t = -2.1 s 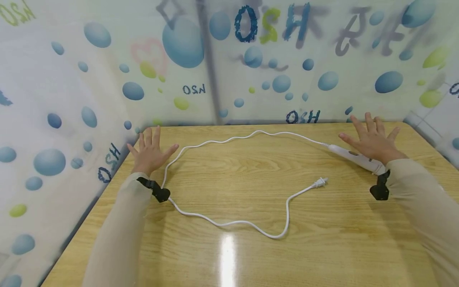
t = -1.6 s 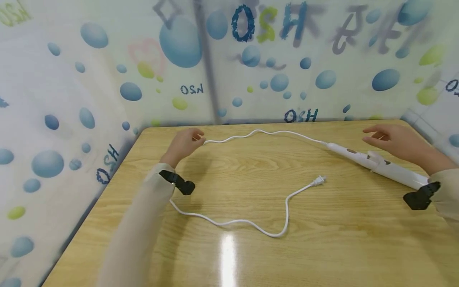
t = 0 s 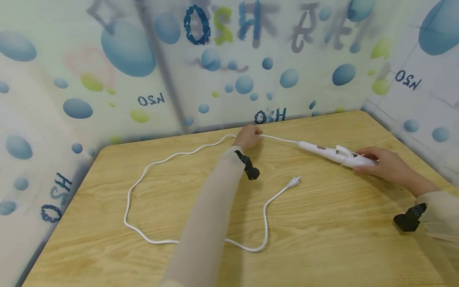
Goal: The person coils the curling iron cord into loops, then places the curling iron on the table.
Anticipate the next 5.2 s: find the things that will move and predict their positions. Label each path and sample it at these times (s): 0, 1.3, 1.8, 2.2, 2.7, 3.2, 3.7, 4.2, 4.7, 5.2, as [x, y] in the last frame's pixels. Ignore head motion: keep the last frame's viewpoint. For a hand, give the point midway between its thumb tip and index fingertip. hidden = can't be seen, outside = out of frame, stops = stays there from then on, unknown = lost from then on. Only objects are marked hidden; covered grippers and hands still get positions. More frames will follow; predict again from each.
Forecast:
white curling iron with cord: [344, 158] [335, 136] [331, 120] [329, 110] [330, 105] [325, 113] [304, 149] [285, 168] [284, 146] [289, 134]
left hand: [259, 134] [248, 123] [239, 119] [237, 121] [241, 134] [257, 153] [249, 150] [239, 145] [238, 151] [237, 159]
right hand: [351, 160] [344, 139] [339, 123] [340, 114] [341, 108] [333, 114] [315, 148] [297, 160] [297, 144] [304, 135]

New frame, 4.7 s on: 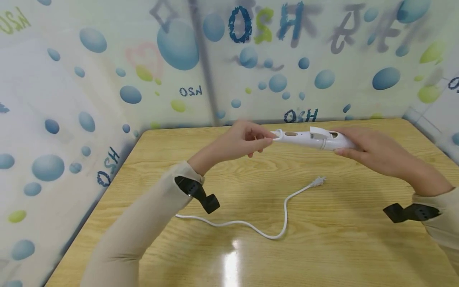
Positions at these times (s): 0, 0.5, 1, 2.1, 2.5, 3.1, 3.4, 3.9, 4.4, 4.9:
white curling iron with cord: [316, 140] [322, 129] [318, 144] [301, 171] [304, 168] [319, 140] [318, 139] [318, 148] [309, 165] [301, 172]
left hand: [270, 141] [267, 150] [256, 157] [261, 153] [261, 150] [271, 154] [274, 157] [255, 161] [255, 153] [256, 148]
right hand: [329, 142] [337, 134] [332, 145] [312, 169] [316, 166] [331, 144] [331, 144] [332, 149] [321, 165] [314, 169]

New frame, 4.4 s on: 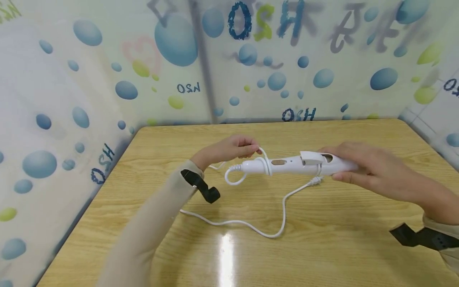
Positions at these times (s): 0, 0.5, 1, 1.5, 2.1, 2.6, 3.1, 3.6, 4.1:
white curling iron with cord: [308, 164] [301, 171] [306, 157] [315, 136] [306, 154] [300, 171] [297, 179] [294, 169] [301, 150]
left hand: [254, 152] [256, 147] [270, 155] [272, 150] [251, 165] [250, 163] [246, 150] [253, 149] [264, 159]
right hand: [322, 164] [314, 168] [320, 158] [328, 141] [319, 155] [313, 168] [309, 174] [304, 167] [310, 153]

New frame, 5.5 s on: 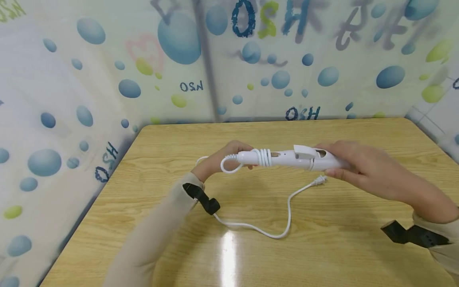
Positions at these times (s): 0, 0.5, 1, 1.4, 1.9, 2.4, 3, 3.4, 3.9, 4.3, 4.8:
white curling iron with cord: [303, 159] [294, 180] [291, 181] [293, 166] [306, 133] [306, 132] [301, 171] [291, 191] [291, 181] [298, 159] [312, 137]
left hand: [254, 162] [245, 155] [252, 153] [263, 162] [266, 154] [262, 153] [250, 158] [247, 157] [252, 159] [262, 161] [274, 158]
right hand: [316, 160] [306, 177] [303, 180] [305, 167] [319, 139] [320, 140] [314, 171] [305, 185] [303, 178] [310, 159] [326, 139]

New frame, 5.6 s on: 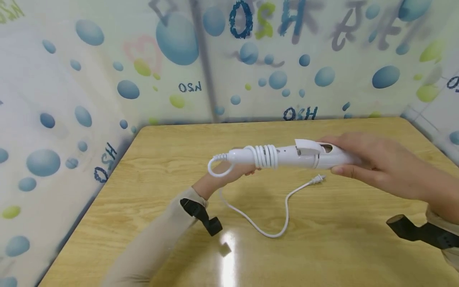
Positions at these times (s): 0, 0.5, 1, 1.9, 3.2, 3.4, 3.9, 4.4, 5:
white curling iron with cord: [303, 156] [299, 183] [295, 174] [296, 135] [284, 182] [282, 184] [282, 171] [290, 149] [291, 144]
left hand: [257, 165] [255, 158] [261, 163] [263, 154] [245, 159] [247, 157] [257, 169] [265, 162] [258, 162]
right hand: [323, 155] [313, 179] [304, 171] [306, 139] [294, 178] [292, 180] [294, 171] [302, 153] [307, 148]

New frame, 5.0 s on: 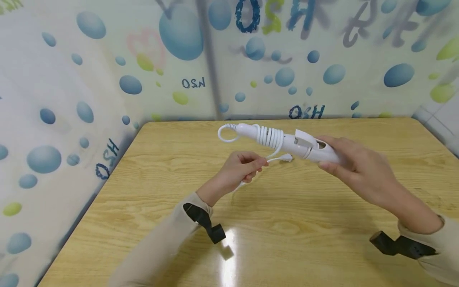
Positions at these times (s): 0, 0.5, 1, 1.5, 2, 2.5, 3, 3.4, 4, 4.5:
white curling iron with cord: [299, 146] [301, 149] [304, 161] [304, 183] [299, 187] [297, 167] [306, 147] [313, 138] [319, 139] [301, 177]
left hand: [263, 163] [258, 165] [252, 159] [247, 148] [256, 149] [273, 157] [286, 171] [277, 173] [270, 168] [252, 163]
right hand: [316, 150] [321, 153] [323, 160] [318, 177] [310, 182] [309, 166] [318, 149] [328, 142] [333, 142] [316, 173]

